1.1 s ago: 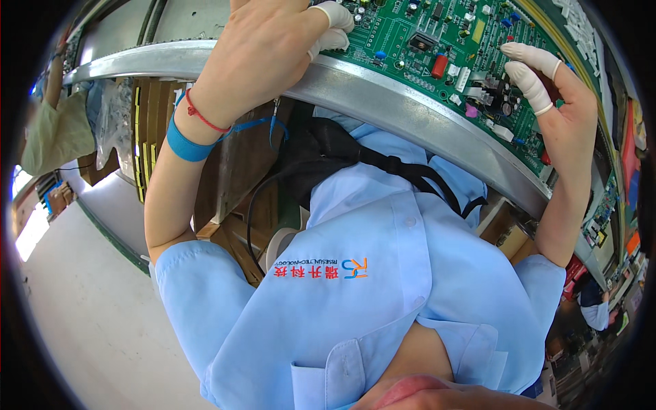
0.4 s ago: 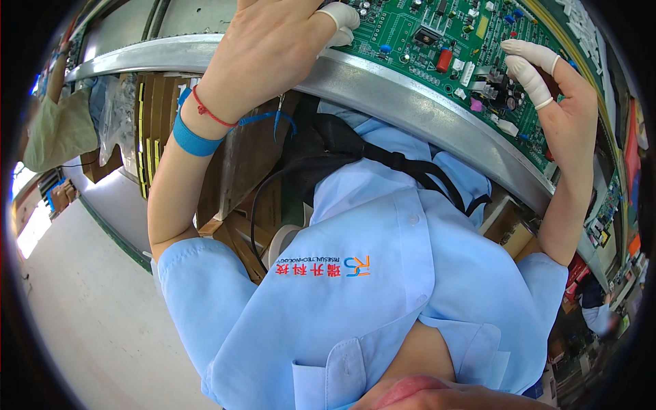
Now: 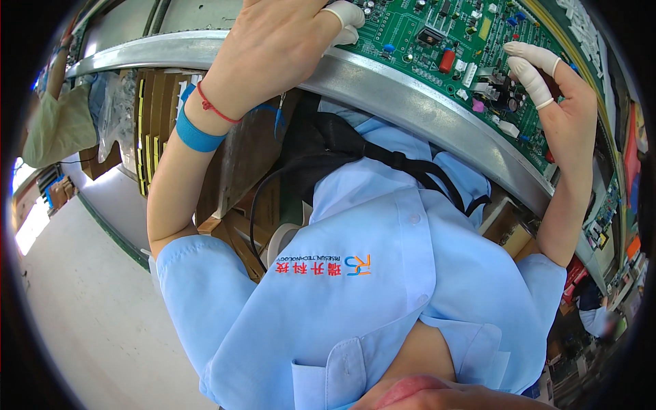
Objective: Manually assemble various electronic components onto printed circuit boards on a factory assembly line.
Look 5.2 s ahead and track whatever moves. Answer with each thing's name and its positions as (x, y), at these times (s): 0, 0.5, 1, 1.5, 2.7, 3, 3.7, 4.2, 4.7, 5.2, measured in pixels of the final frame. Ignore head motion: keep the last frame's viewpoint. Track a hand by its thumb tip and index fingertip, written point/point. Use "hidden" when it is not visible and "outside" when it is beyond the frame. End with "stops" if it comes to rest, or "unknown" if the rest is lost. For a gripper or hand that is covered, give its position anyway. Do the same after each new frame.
yellow and black transformer: hidden hidden hidden hidden (92, 120) (152, 40) (241, 29) (278, 43) (298, 47) (535, 98)
small aluminum heatsink with black chip: hidden hidden hidden hidden (549, 280) (596, 237) (568, 131) (519, 113) hidden hidden
left hand: (356, 27)/(358, 14) (360, 29)/(362, 15) (245, 31)/outside (161, 125)/(154, 131) (86, 119)/(97, 95) (132, 41)/(163, 9) (194, 19)/outside (270, 75)/(273, 2) (295, 79)/(289, 5) (517, 118)/(543, 39)
right hand: (519, 67)/(511, 48) (518, 69)/(509, 49) (540, 74)/(534, 56) (611, 185)/(613, 170) (550, 277)/(559, 270) (589, 259)/(605, 225) (569, 143)/(582, 99) (530, 135)/(530, 109) (527, 143)/(524, 113) (587, 190)/(600, 168)

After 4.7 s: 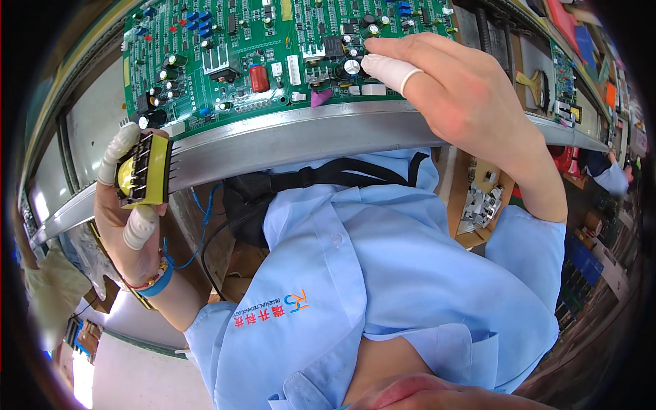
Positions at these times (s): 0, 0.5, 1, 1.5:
yellow and black transformer: (146, 170) (360, 41) (403, 38) (386, 38)
left hand: (146, 216)/(127, 130) (348, 84)/outside (384, 62)/outside (360, 61)/(419, 7)
right hand: (410, 83)/(380, 58) (519, 86)/(522, 50) (537, 98)/(553, 72) (532, 99)/(547, 74)

